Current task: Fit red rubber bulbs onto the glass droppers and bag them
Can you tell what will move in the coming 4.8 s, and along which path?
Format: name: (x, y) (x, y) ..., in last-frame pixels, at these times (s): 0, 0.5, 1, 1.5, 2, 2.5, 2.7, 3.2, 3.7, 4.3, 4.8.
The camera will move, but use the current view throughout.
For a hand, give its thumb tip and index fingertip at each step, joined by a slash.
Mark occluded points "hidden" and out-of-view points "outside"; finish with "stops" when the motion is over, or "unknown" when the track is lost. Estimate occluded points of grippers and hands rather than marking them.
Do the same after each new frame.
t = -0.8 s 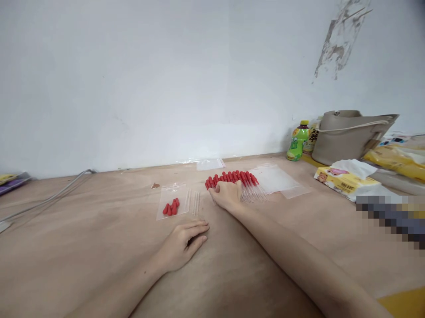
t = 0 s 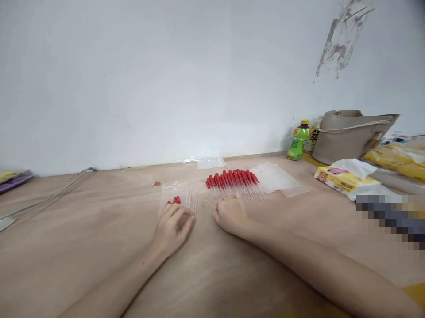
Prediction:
red rubber bulb: hidden (169, 208) (201, 226) (203, 224) (206, 225) (206, 229) (206, 229) (206, 232) (217, 202) (219, 182) hidden
clear glass dropper tube: (214, 208) (227, 211) (227, 213) (224, 218) (222, 224) (223, 226) (223, 227) (222, 229) (231, 209) hidden hidden
left hand: (191, 217)/(191, 216) (178, 207)/(170, 211) (198, 227)/(197, 227) (206, 224)/(210, 222) (208, 227)/(212, 227) (210, 232)/(212, 231) (211, 232)/(212, 231) (213, 234)/(214, 232) (205, 230)/(210, 220) (206, 230)/(213, 225) (185, 210)/(183, 211)
right hand: (217, 210)/(220, 210) (234, 214)/(237, 217) (233, 215)/(235, 217) (232, 221)/(228, 222) (230, 225)/(222, 225) (232, 224)/(225, 226) (229, 226)/(226, 229) (224, 228)/(228, 235) (234, 210)/(233, 216) (215, 183)/(220, 186) (199, 195)/(204, 197)

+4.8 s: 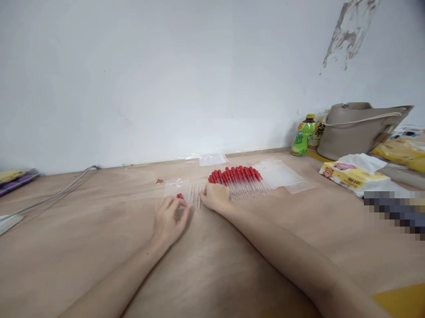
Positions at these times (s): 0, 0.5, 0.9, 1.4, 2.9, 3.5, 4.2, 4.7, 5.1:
red rubber bulb: (167, 204) (165, 204) (165, 196) (202, 228) (206, 228) (203, 225) (205, 230) (215, 215) (228, 176)
clear glass dropper tube: hidden (198, 197) (202, 200) (230, 216) (221, 222) (221, 221) (220, 227) (229, 222) hidden
left hand: (188, 207)/(186, 207) (172, 203)/(171, 204) (169, 200)/(167, 198) (204, 231)/(209, 216) (210, 229)/(213, 231) (209, 228)/(210, 223) (211, 232)/(213, 230) (207, 222)/(209, 213) (211, 226)/(218, 220)
right hand: (202, 192)/(207, 194) (200, 193)/(200, 190) (204, 198)/(205, 190) (232, 216)/(231, 206) (228, 220)/(223, 221) (230, 222)/(226, 223) (223, 225)/(227, 232) (230, 220)/(237, 230) (226, 178)/(230, 186)

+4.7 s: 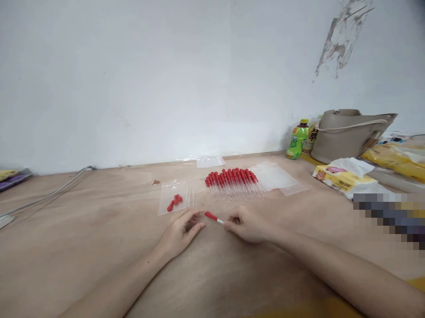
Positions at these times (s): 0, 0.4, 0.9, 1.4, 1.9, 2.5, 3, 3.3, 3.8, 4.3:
red rubber bulb: (211, 216) (224, 178) hidden hidden hidden hidden hidden hidden hidden hidden
red rubber bulb: (171, 207) (171, 207) (171, 207) (168, 205) (169, 204) (204, 218) (207, 226) (206, 225) (203, 224) (204, 228)
clear glass dropper tube: hidden hidden hidden (197, 200) (224, 210) (220, 218) (221, 222) (221, 223) (221, 221) (221, 226)
left hand: (203, 224)/(205, 214) (207, 227)/(214, 221) (208, 228)/(215, 223) (174, 204)/(169, 203) (174, 204)/(174, 194) (206, 222)/(209, 222) (209, 228)/(213, 229) (210, 228)/(214, 228) (208, 228)/(210, 223) (209, 231)/(211, 228)
right hand: (225, 222)/(232, 231) (223, 180)/(226, 188) (208, 188)/(213, 193) (200, 199)/(203, 202) (230, 211)/(232, 215) (226, 222)/(222, 220) (226, 223)/(219, 222) (227, 221)/(220, 222) (230, 221)/(227, 224) (225, 224)/(223, 231)

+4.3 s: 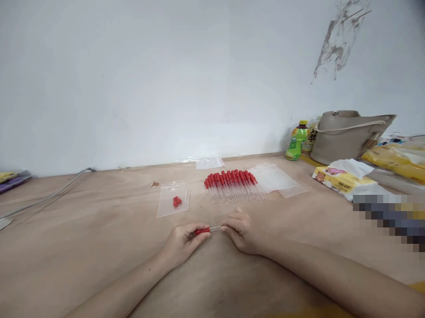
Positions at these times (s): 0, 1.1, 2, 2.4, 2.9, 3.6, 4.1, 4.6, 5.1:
red rubber bulb: (179, 201) (179, 201) (185, 201) (190, 207) (199, 218) (200, 218) (201, 219) (203, 227) (199, 222)
clear glass dropper tube: hidden hidden (193, 195) (216, 205) (226, 220) (217, 217) (215, 218) (215, 223) (217, 219)
clear zip bag: (173, 200) (173, 200) (181, 194) (185, 194) stops
left hand: (208, 233)/(210, 231) (203, 230)/(206, 228) (186, 199)/(190, 196) (190, 199)/(192, 197) (197, 228)/(202, 219) (202, 222)/(203, 220) (203, 222)/(206, 223) (205, 227)/(208, 234) (203, 227)/(205, 220)
right hand: (224, 227)/(222, 233) (217, 184)/(219, 190) (196, 197)/(199, 193) (223, 214)/(217, 208) (224, 222)/(224, 214) (222, 219)/(221, 221) (220, 220)/(216, 223) (220, 220)/(215, 225) (224, 221)/(218, 218)

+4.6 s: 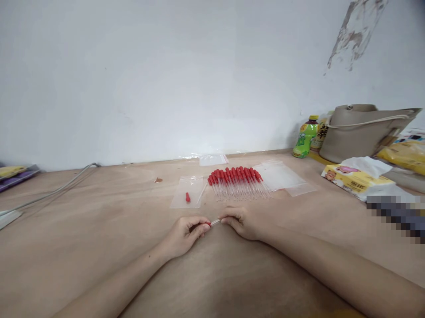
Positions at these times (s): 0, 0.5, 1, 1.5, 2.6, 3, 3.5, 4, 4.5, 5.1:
red rubber bulb: (207, 225) (202, 220) (204, 226) (202, 224) (248, 169) stops
clear glass dropper tube: (219, 221) (221, 217) (221, 222) (217, 222) (254, 181) hidden hidden hidden hidden hidden
red rubber bulb: (188, 198) (188, 198) (188, 198) (188, 198) (188, 198) (188, 199) (181, 205) (203, 214) (204, 216) (206, 225)
clear glass dropper tube: (202, 193) (202, 193) (202, 193) (202, 193) (202, 193) (199, 196) (221, 211) (227, 216) (220, 215) (221, 220)
left hand: (209, 225)/(212, 232) (206, 224)/(209, 218) (209, 228)/(211, 227) (207, 226)/(211, 224) (199, 218)/(201, 212) (189, 203)/(192, 194) (187, 204)/(185, 203) (201, 218)/(207, 213) (206, 219)/(209, 218) (209, 227)/(212, 227)
right hand: (225, 218)/(219, 223) (229, 219)/(222, 216) (226, 223)/(224, 225) (221, 220)/(223, 230) (245, 178)/(250, 183) (196, 197)/(199, 196) (224, 216)/(222, 220) (230, 216)/(233, 217) (227, 216)/(226, 218) (226, 218)/(223, 221)

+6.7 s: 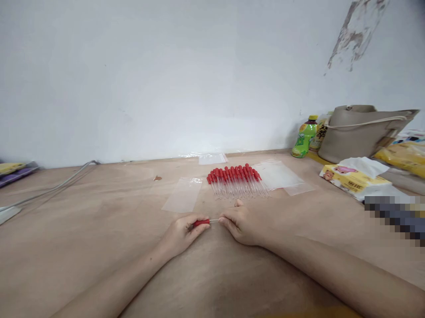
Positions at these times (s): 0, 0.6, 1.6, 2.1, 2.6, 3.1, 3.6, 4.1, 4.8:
red rubber bulb: (203, 223) (230, 183) (243, 164) (243, 164) (243, 164) (243, 164) (251, 161) (249, 199) (228, 226)
clear glass dropper tube: (218, 220) (242, 191) hidden hidden hidden hidden (250, 175) (239, 209) (212, 231)
clear zip bag: (183, 194) (184, 194) (186, 227) (210, 228) (213, 230) stops
left hand: (207, 225)/(209, 221) (189, 208)/(187, 194) (185, 253)/(196, 226) (208, 252)/(217, 221) (200, 242)/(209, 215) (202, 241)/(211, 218) (202, 241)/(207, 219) (202, 244)/(207, 216) (204, 248)/(209, 215)
right hand: (223, 219)/(224, 228) (242, 192)/(239, 192) (235, 212)/(233, 210) (241, 247)/(222, 236) (247, 246)/(232, 236) (243, 162)/(245, 160) (249, 154)/(248, 159) (251, 193)/(252, 198) (234, 226)/(232, 226)

